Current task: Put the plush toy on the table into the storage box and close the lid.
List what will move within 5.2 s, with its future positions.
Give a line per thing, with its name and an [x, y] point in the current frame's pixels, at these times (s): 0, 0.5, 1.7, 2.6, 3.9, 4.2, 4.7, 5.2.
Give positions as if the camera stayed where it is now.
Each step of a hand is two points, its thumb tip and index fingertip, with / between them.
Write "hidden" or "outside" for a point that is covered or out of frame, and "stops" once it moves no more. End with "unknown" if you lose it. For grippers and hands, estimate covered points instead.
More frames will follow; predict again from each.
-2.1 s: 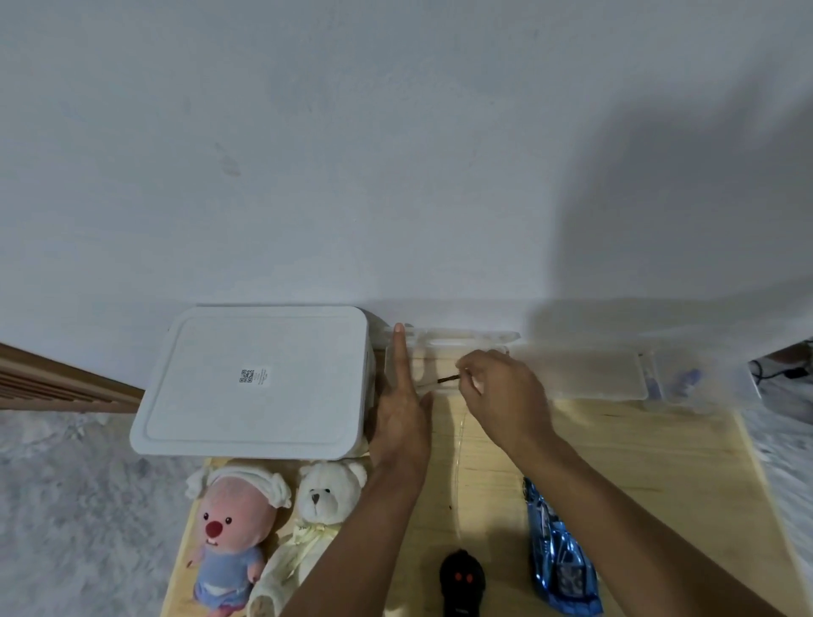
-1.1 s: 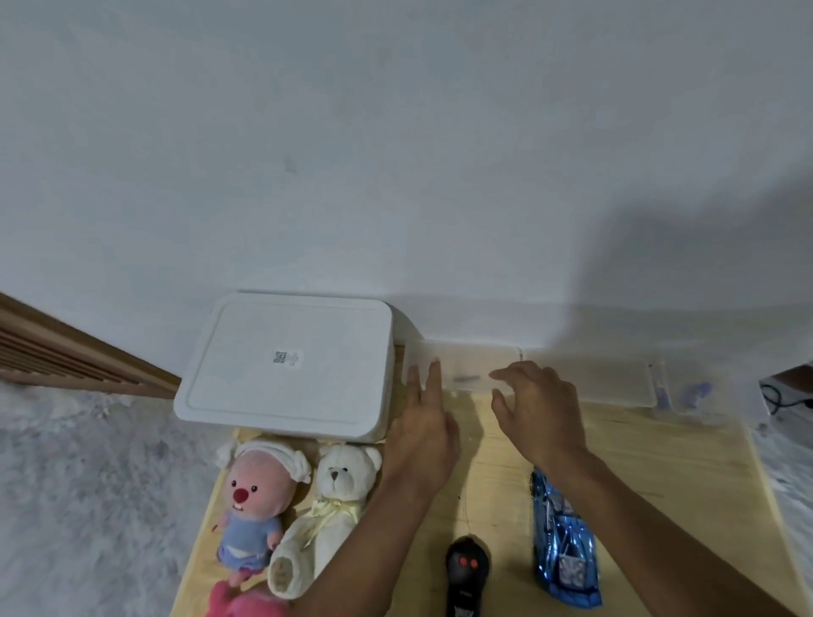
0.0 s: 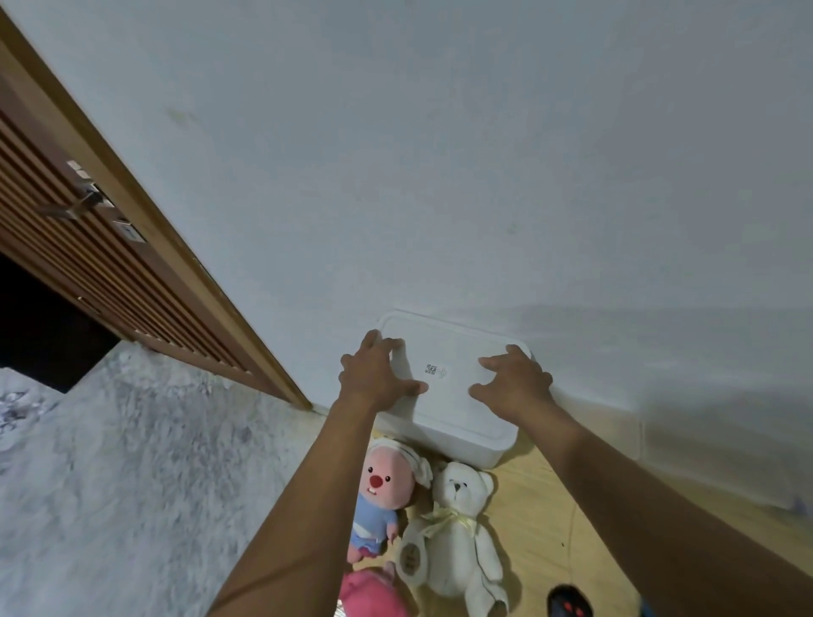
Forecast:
white storage box lid: [437, 373] [439, 371] outside outside stops
pink plush doll in blue dress: [382, 496] [382, 496] [382, 496] [413, 476] [400, 333] [416, 358] [418, 373] [416, 376]
white teddy bear: [452, 532] [452, 532] [452, 532] [457, 538] [463, 355] [453, 377] [452, 385] [463, 381]
left hand: [427, 385]/[397, 340] [429, 382]/[397, 339] outside [437, 481]/[432, 451] [407, 353]/[386, 302] [415, 372]/[403, 332] [415, 382]/[414, 362] [431, 469]/[438, 472]
right hand: [472, 386]/[483, 358] [459, 393]/[483, 352] outside [478, 557]/[487, 488] [456, 388]/[470, 322] [464, 399]/[452, 350] [459, 398]/[443, 375] [526, 497]/[525, 481]

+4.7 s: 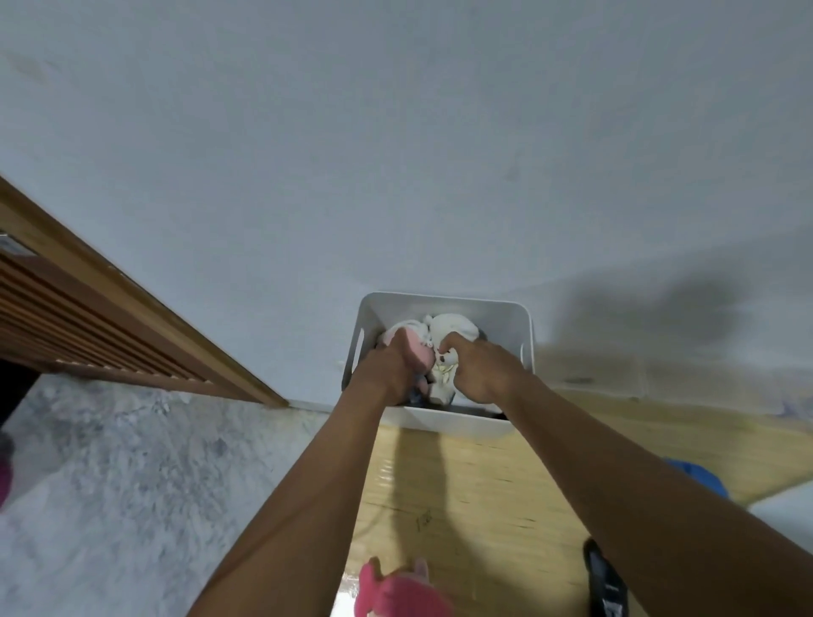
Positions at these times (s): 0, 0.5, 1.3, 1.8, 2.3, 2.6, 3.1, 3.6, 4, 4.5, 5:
white storage box lid: [790, 515] [790, 515] [790, 515] [790, 515] [790, 515] [790, 515] [790, 515] outside outside [660, 386] [442, 343]
pink plush fish: [404, 597] [404, 597] [434, 444] [414, 346] [413, 378] [369, 371] [369, 371] [369, 371] [369, 371] [369, 371] hidden
black remote control: [606, 585] [606, 585] [603, 493] [478, 385] [469, 388] [489, 392] [489, 392] [489, 392] [489, 392] [489, 392] hidden
left hand: [411, 365]/[404, 342] [457, 461]/[465, 462] [455, 512]/[438, 457] [415, 388]/[409, 343] [402, 384]/[408, 361] [467, 358]/[468, 344] outside outside outside [682, 436]/[634, 350] [423, 383]/[396, 333]
right hand: [462, 373]/[440, 351] [561, 467]/[557, 450] [585, 518]/[607, 468] [484, 403]/[478, 380] [482, 387]/[480, 382] [559, 369]/[543, 358] outside outside outside [713, 467]/[765, 409] [449, 397]/[476, 338]

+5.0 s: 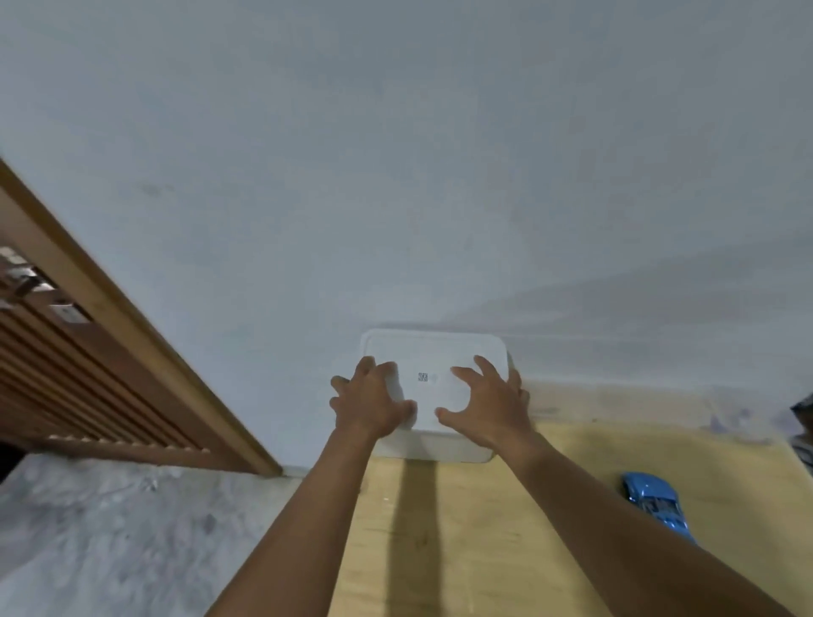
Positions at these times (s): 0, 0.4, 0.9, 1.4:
left hand: [415, 401]/[392, 365] [407, 398]/[383, 363] [406, 393]/[377, 353] [411, 391]/[378, 352]

